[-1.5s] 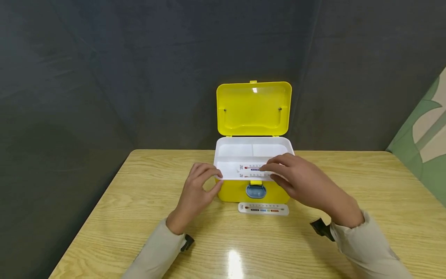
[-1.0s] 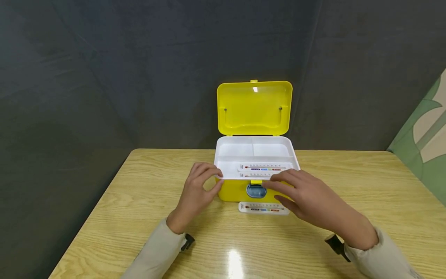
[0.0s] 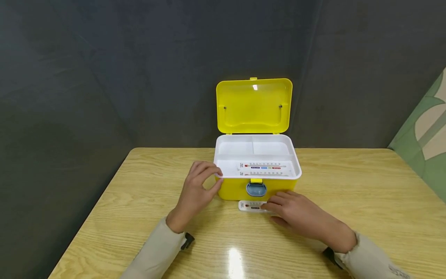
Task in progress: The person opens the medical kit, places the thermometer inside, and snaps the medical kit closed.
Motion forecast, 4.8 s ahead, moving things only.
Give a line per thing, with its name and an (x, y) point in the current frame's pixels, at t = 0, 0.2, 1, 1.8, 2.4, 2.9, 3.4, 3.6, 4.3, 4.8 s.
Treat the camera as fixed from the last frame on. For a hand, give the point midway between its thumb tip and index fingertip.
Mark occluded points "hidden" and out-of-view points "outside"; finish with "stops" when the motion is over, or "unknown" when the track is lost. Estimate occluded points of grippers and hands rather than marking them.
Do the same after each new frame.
white flat thermometer: (263, 206) (263, 207) (263, 208) (262, 213) (262, 214) (262, 217) (262, 218) (262, 219) (259, 221) (257, 219)

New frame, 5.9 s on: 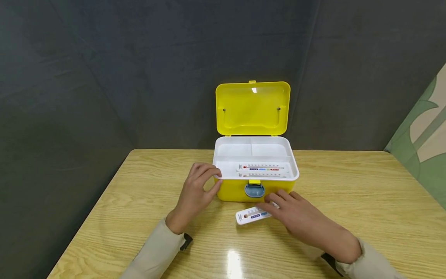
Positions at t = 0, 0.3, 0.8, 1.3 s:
right hand: (274, 211) (275, 211) (278, 209) (282, 206)

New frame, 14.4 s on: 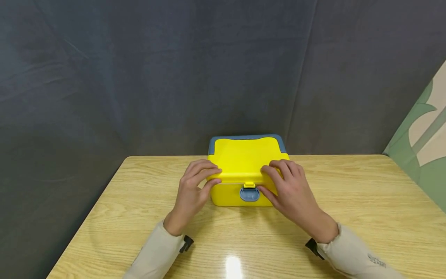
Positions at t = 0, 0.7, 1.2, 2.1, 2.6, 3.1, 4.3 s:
right hand: (265, 180) (266, 181) (266, 180) (256, 191) stops

